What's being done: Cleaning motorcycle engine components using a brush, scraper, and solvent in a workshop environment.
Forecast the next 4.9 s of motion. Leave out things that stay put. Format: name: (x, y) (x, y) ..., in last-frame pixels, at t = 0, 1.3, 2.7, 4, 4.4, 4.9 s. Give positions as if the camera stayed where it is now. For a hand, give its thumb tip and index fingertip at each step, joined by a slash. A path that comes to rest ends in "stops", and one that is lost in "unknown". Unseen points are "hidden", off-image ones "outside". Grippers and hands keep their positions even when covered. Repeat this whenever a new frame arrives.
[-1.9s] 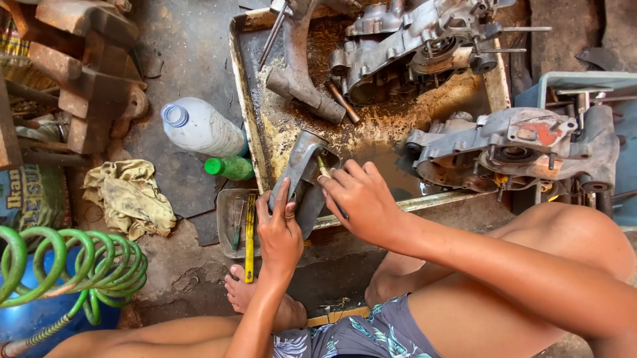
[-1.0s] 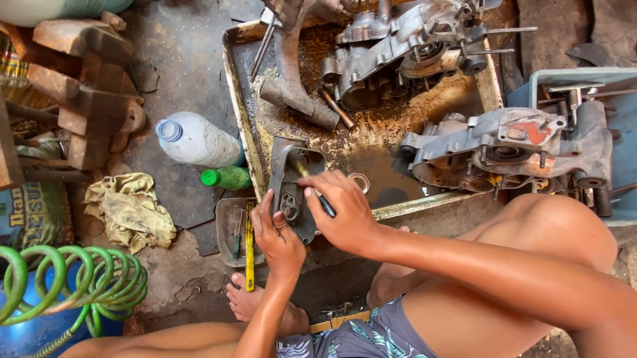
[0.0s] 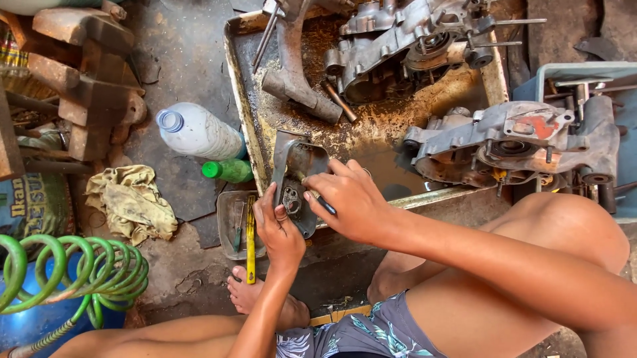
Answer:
gray metal engine cover: (300, 184) (305, 185) (317, 191) (310, 188) (301, 194) (283, 203)
small black-handled paintbrush: (315, 195) (315, 194) (323, 193) (323, 175) (329, 171) (326, 186)
left hand: (277, 205)/(275, 181) (273, 199)/(281, 177) (285, 199)/(297, 182) (281, 197)/(288, 178) (273, 199)/(281, 185) (257, 204)/(265, 195)
right hand: (310, 197)/(309, 188) (313, 204)/(314, 195) (328, 209)/(333, 200) (328, 208)/(328, 201) (329, 181)/(327, 175) (327, 196)/(327, 192)

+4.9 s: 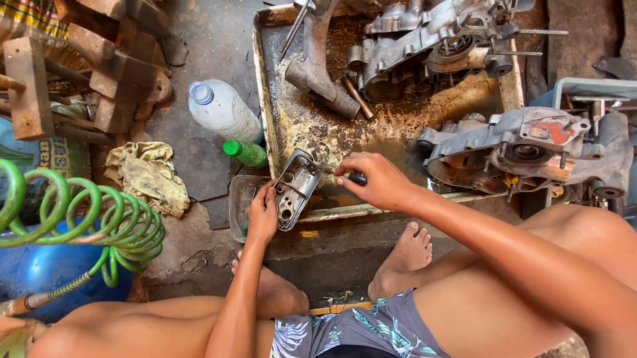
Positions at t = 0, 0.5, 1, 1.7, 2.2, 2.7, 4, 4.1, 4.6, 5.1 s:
gray metal engine cover: (296, 189) (295, 192) (300, 190) (301, 190) (301, 190) (300, 190) (307, 185) (317, 178) (350, 184) (323, 181)
small black-handled paintbrush: (340, 173) (340, 185) (326, 180) (251, 207) (249, 210) (248, 220) stops
yellow wire brush: hidden hidden hidden (265, 220) (269, 208) (257, 237) (355, 186) (360, 185) (375, 192) (351, 173)
left hand: (270, 188)/(278, 181) (273, 189)/(275, 187) (263, 179)/(271, 184) (258, 204)/(255, 204) (240, 195)/(239, 197) (294, 199)/(280, 193) (295, 195)/(292, 195) (299, 186)/(297, 183) (317, 178)/(313, 188) (287, 189)/(290, 196)
right hand: (341, 183)/(341, 179) (343, 188)/(341, 186) (328, 175)/(322, 169) (262, 255)/(263, 232) (261, 238)/(280, 237) (263, 237)/(270, 237) (394, 191)/(390, 197) (400, 189)/(388, 177) (405, 182)/(413, 177) (380, 162)/(390, 158)

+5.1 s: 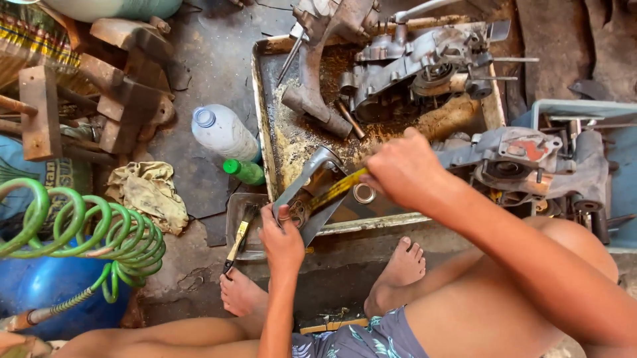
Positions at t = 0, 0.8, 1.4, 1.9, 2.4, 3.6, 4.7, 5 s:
gray metal engine cover: (314, 194) (303, 190) (291, 190) (297, 191) (299, 193) (302, 192) stops
yellow wire brush: (340, 187) (329, 193) (326, 175) (326, 193) (335, 189) (344, 186) (340, 195) (345, 187)
left hand: (281, 202)/(285, 208) (282, 205)/(278, 206) (267, 205)/(278, 207) (271, 208)/(278, 211) (281, 208)/(275, 210) stops
right hand: (370, 176)/(380, 172) (353, 185)/(355, 189) (360, 181)/(346, 171) (354, 193)/(347, 189) (357, 190)/(353, 186) (372, 189)/(370, 192) (362, 197)/(361, 199) (370, 190)/(368, 192)

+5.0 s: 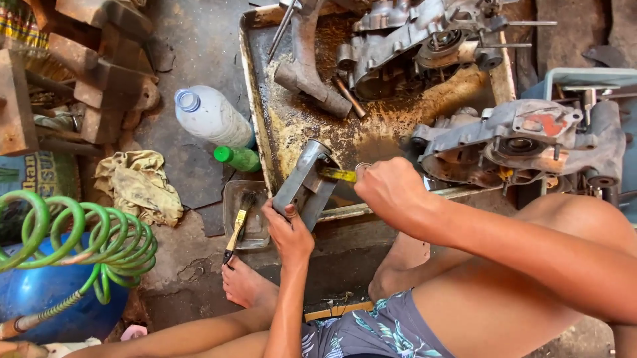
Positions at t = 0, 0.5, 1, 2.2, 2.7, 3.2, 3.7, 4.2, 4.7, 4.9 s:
gray metal engine cover: (307, 184) (306, 183) (311, 186) (320, 184) (308, 184) (293, 179) (289, 176) (286, 180) (288, 178) (290, 175)
yellow wire brush: (347, 176) (346, 190) (345, 196) (348, 170) (334, 183) (322, 177) (320, 180) (317, 197) (311, 186) (314, 176)
left hand: (283, 203)/(278, 199) (284, 203)/(276, 198) (286, 202)/(284, 199) (307, 197)/(307, 201) (307, 200)/(301, 199) (307, 202)/(286, 196) (303, 210)/(275, 191) (306, 211)/(279, 188) (309, 208)/(272, 192) (311, 211)/(280, 187)
right hand: (374, 178)/(371, 180) (378, 191)/(379, 199) (373, 196)/(375, 203) (376, 183)/(368, 173) (356, 207)/(345, 185) (352, 207)/(337, 188) (351, 211)/(332, 189) (341, 221)/(328, 201) (335, 223)/(324, 197) (338, 210)/(327, 185)

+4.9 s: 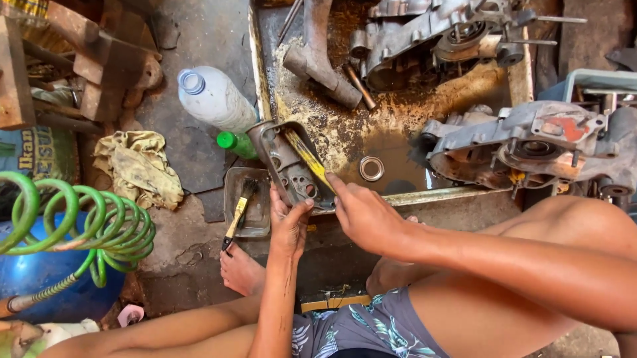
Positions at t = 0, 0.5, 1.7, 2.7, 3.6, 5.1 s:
gray metal engine cover: (292, 166) (289, 170) (307, 175) (321, 181) stops
yellow wire brush: (316, 167) (313, 187) (317, 185) (334, 173) stops
left hand: (312, 203)/(281, 178) (307, 204)/(276, 184) (322, 212)/(304, 193) (335, 218)/(315, 196) stops
right hand: (339, 202)/(329, 177) (339, 215)/(323, 193) (340, 217)/(328, 198) (350, 202)/(339, 177) (350, 205)/(335, 179) (343, 210)/(333, 185)

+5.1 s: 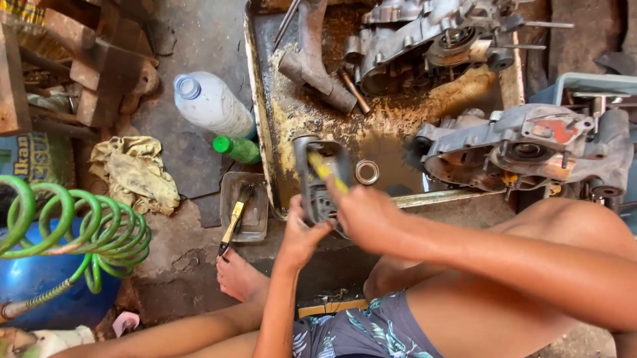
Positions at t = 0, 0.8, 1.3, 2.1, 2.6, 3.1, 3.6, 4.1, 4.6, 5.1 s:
gray metal engine cover: (322, 185) (325, 188) (306, 182) (303, 180) (312, 189) (312, 180) (295, 177) (299, 180) (306, 182) (313, 187)
yellow wire brush: (331, 178) (336, 177) (328, 190) (324, 196) (331, 191) (328, 175) (319, 178) (323, 187) (315, 180) (331, 174)
left hand: (338, 223)/(317, 201) (339, 225)/(317, 205) (326, 218)/(304, 201) (320, 214)/(299, 197) (327, 229)/(305, 207) (330, 220)/(307, 201) (315, 214)/(291, 198) (314, 215)/(294, 195) (329, 223)/(309, 196) (332, 224)/(294, 186)
right hand: (342, 213)/(332, 189) (351, 208)/(339, 183) (353, 217)/(335, 196) (351, 228)/(332, 206) (351, 217)/(330, 193) (353, 204)/(331, 181) (345, 217)/(330, 190) (347, 221)/(329, 196) (335, 193)/(316, 175) (348, 197)/(344, 170)

